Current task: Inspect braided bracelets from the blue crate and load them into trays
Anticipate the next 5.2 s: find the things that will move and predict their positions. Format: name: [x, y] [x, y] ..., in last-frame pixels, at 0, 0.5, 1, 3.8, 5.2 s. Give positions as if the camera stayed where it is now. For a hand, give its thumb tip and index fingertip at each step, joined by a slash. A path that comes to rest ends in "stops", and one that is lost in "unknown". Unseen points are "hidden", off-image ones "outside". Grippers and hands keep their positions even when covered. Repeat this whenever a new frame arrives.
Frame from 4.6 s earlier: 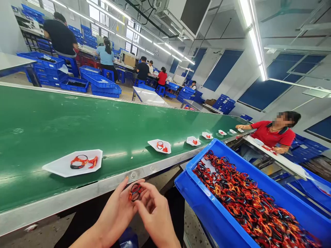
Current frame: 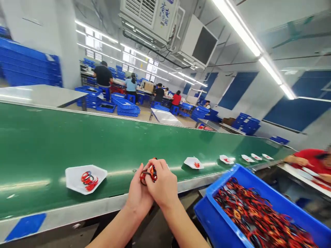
small bunch of braided bracelets: [148, 174] [115, 174] [113, 188] [156, 225] outside
left hand: [146, 166]/[152, 162] [116, 166]/[121, 164] [111, 175]/[120, 171] [159, 209]/[164, 207] outside
right hand: [150, 173]/[149, 162] [120, 166]/[123, 152] [146, 165]/[144, 160] outside [26, 186]/[20, 195]

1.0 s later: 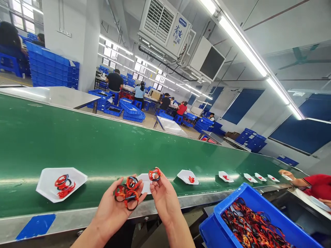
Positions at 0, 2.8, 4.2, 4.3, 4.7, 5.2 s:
small bunch of braided bracelets: [127, 193] [166, 239] outside outside outside outside
red and black braided bracelet: hidden hidden [48, 191] [20, 184] outside outside
left hand: [127, 180]/[134, 177] [169, 221]/[174, 220] outside/[3, 220] outside outside [8, 238]/[35, 217]
right hand: [161, 174]/[158, 169] outside [58, 182]/[51, 189] [41, 175]/[31, 180] outside [72, 203]/[70, 209]

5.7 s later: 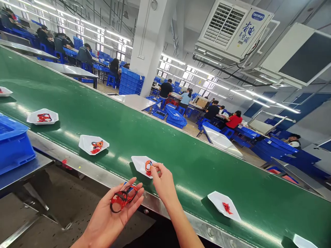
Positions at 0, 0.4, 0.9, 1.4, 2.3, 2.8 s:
small bunch of braided bracelets: [123, 198] [130, 202] [133, 213] [139, 212] [168, 219] [165, 216]
orange and black braided bracelet: [149, 167] [139, 160] stops
red and black braided bracelet: hidden hidden [166, 195] [187, 185] [120, 148] [120, 148]
left hand: [127, 186]/[132, 180] [134, 191]/[140, 181] [149, 203]/[152, 192] [159, 201]/[162, 194] [182, 225]/[183, 211] [188, 235]/[189, 217]
right hand: [152, 167]/[150, 170] [142, 204]/[141, 206] [179, 199]/[173, 206] [196, 192]/[192, 201] [191, 227]/[185, 233] [189, 234]/[183, 230]

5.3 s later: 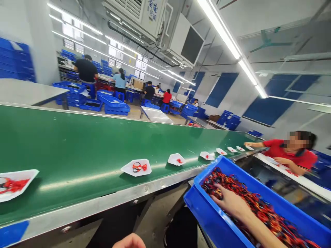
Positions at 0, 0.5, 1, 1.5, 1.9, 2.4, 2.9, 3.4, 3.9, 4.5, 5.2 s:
large bunch of braided bracelets: [216, 193] [183, 200] [125, 211] [117, 190] [118, 182] [115, 185] [102, 193] [92, 197] [98, 197] [106, 200] [107, 200]
red and black braided bracelet: hidden hidden hidden hidden hidden hidden [121, 163] [99, 167] stops
red and black braided bracelet: hidden hidden hidden hidden hidden hidden hidden hidden [107, 175] [130, 173] [151, 162]

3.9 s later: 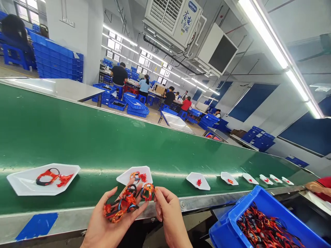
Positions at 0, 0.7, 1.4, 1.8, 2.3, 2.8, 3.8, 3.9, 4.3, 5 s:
large bunch of braided bracelets: [122, 203] [129, 210] [130, 210] [132, 211] [132, 211] [134, 211] [139, 219] [139, 221] [141, 223] [146, 228]
red and black braided bracelet: [147, 192] [171, 195] [184, 180] [170, 186] stops
orange and black braided bracelet: hidden hidden hidden hidden [161, 207] [162, 206] [196, 179] stops
left hand: [122, 189]/[132, 185] [130, 195]/[139, 187] [133, 196]/[141, 187] [135, 196]/[142, 188] [134, 196]/[143, 190] [137, 197]/[144, 191] [142, 204]/[148, 193] [143, 204]/[149, 194] [145, 206]/[153, 197] [154, 211]/[156, 206]
right hand: [155, 189]/[151, 196] [167, 191]/[160, 193] [189, 179]/[188, 176] [152, 215]/[149, 213] [166, 205]/[161, 215] [168, 206]/[164, 212] [156, 213]/[153, 206] [157, 212]/[154, 209] [157, 214]/[154, 214] [167, 218]/[165, 218]

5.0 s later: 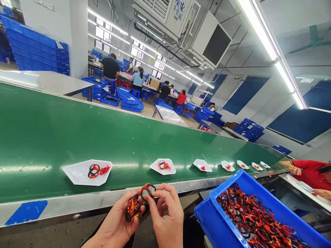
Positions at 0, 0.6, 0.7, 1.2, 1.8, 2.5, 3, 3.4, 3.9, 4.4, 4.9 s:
large bunch of braided bracelets: [133, 208] [132, 209] [132, 209] [132, 208] [132, 206] [138, 215] [135, 209] [133, 206] [136, 209] [136, 219] [137, 218]
red and black braided bracelet: [148, 192] [147, 199] [146, 199] [147, 200] [148, 200] [168, 200] [166, 181] [164, 164] stops
left hand: [140, 193]/[143, 189] [143, 197]/[145, 190] [143, 197]/[145, 189] [145, 196]/[147, 193] [145, 194]/[147, 191] [147, 197]/[149, 206] [141, 187]/[145, 196] [136, 185]/[143, 194] [138, 191]/[146, 196] [145, 198]/[152, 206] [148, 199]/[152, 206]
right hand: [151, 198]/[149, 197] [147, 207]/[146, 206] [145, 208]/[143, 206] [147, 206]/[143, 209] [151, 206]/[144, 206] [165, 202]/[162, 203] [168, 177]/[165, 181] [153, 193]/[150, 187] [141, 215]/[140, 217] [160, 204]/[152, 211] [160, 204]/[150, 206]

